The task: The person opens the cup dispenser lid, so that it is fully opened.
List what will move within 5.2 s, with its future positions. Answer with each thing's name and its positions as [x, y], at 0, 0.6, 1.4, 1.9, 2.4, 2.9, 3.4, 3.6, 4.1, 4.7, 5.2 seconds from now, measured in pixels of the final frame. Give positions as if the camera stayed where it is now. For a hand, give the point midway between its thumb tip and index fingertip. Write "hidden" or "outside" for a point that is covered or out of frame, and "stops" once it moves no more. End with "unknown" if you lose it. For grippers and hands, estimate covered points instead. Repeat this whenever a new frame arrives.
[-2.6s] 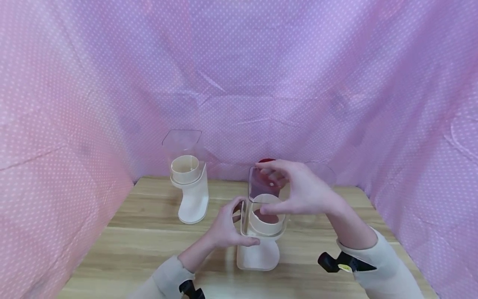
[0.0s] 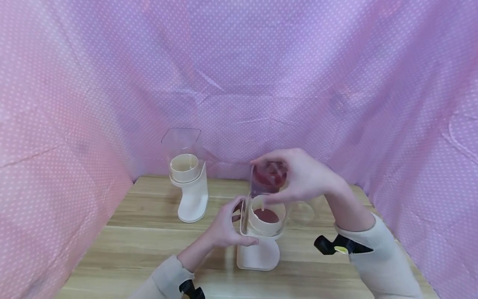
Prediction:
cream cup dispenser base: [260, 235] [259, 236] [256, 238] [251, 239] [245, 240] [243, 236] [231, 217] [227, 205] [224, 192] [225, 189] [226, 188]
clear plastic dispenser lid: [267, 191] [300, 154] [338, 149] [342, 149] [350, 151] [357, 155] [359, 166] [358, 172] [349, 187] [342, 200] [338, 203]
left hand: [255, 224] [253, 222] [264, 216] [260, 214] [252, 214] [250, 211] [235, 190] [230, 178] [226, 167] stops
right hand: [259, 180] [305, 124] [352, 116] [356, 117] [367, 119] [377, 122] [376, 138] [373, 145] [360, 163] [349, 177] [341, 183]

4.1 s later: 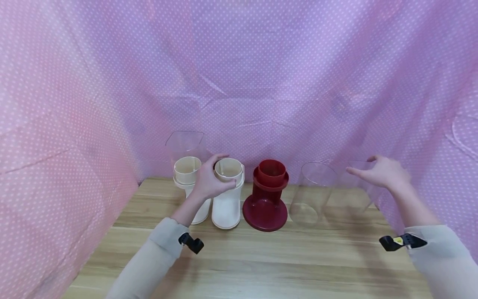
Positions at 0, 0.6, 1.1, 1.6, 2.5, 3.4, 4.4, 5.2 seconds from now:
clear plastic dispenser lid: [351, 188] [345, 201] [340, 204] stops
cream cup dispenser base: [192, 189] [192, 189] [192, 189] [192, 189] [192, 189] [192, 189] [193, 189] [188, 199]
left hand: [229, 169] [229, 166] [230, 166] [235, 165] [178, 137] [178, 142] [177, 143] [171, 146]
right hand: [363, 164] [351, 178] [344, 184] [343, 184] [350, 188] [341, 151] [192, 146] [191, 149]

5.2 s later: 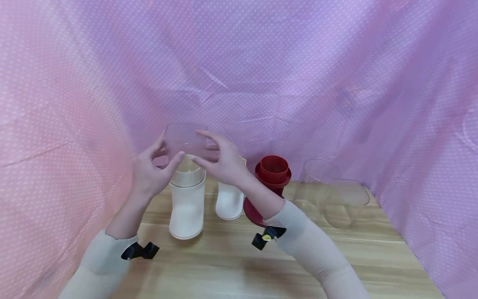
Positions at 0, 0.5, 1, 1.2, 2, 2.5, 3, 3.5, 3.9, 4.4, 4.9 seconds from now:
cream cup dispenser base: [187, 198] [235, 215] [259, 223] [262, 231] [263, 237] [264, 238] [263, 238] [266, 238] [265, 238] [263, 237] [261, 234]
clear plastic dispenser lid: [187, 154] [236, 169] [265, 185] [269, 194] [269, 201] [271, 201] [270, 200] [272, 201] [270, 201] [269, 201] [266, 200]
left hand: [170, 142] [217, 165] [248, 184] [252, 192] [247, 197] [248, 195] [244, 199] [250, 206] [251, 211] [253, 215] [250, 211]
right hand: [191, 146] [247, 163] [280, 185] [283, 194] [291, 198] [291, 195] [293, 198] [290, 200] [288, 198] [290, 201] [284, 194]

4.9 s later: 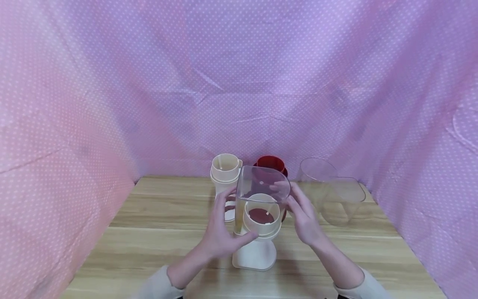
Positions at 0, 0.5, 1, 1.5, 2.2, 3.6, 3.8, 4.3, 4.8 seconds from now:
clear plastic dispenser lid: [262, 199] [262, 200] [261, 201] [259, 198] [254, 197] [257, 195] [258, 192] stops
left hand: [246, 210] [248, 213] [250, 223] [249, 223] [244, 219] stops
right hand: [280, 192] [281, 193] [271, 164] [233, 187] [236, 187] [242, 190] [243, 185] [243, 181] [247, 186]

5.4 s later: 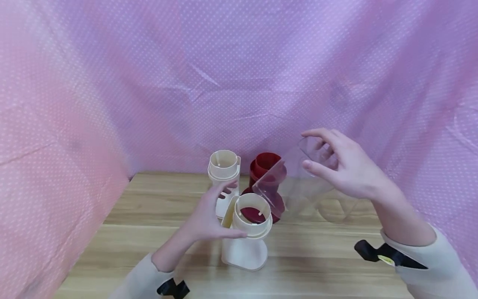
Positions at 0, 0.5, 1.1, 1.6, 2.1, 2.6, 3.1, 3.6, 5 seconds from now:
cream cup dispenser base: [247, 233] [246, 234] [244, 238] [240, 242] [238, 243] [208, 224] [183, 200] [180, 186] [183, 187]
clear plastic dispenser lid: [297, 178] [313, 183] [314, 188] [315, 193] [317, 194] [337, 190] [377, 182] [399, 170] [367, 194]
left hand: [240, 209] [250, 214] [250, 216] [242, 217] [243, 218] [205, 196] [176, 173] [171, 162] [174, 164]
right hand: [301, 150] [317, 161] [320, 167] [318, 173] [321, 173] [345, 166] [386, 153] [411, 142] [375, 170]

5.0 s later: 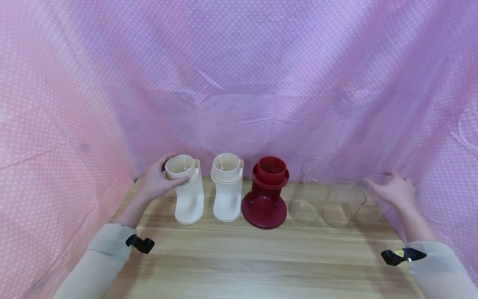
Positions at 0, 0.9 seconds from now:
right hand: [379, 175] [371, 181]

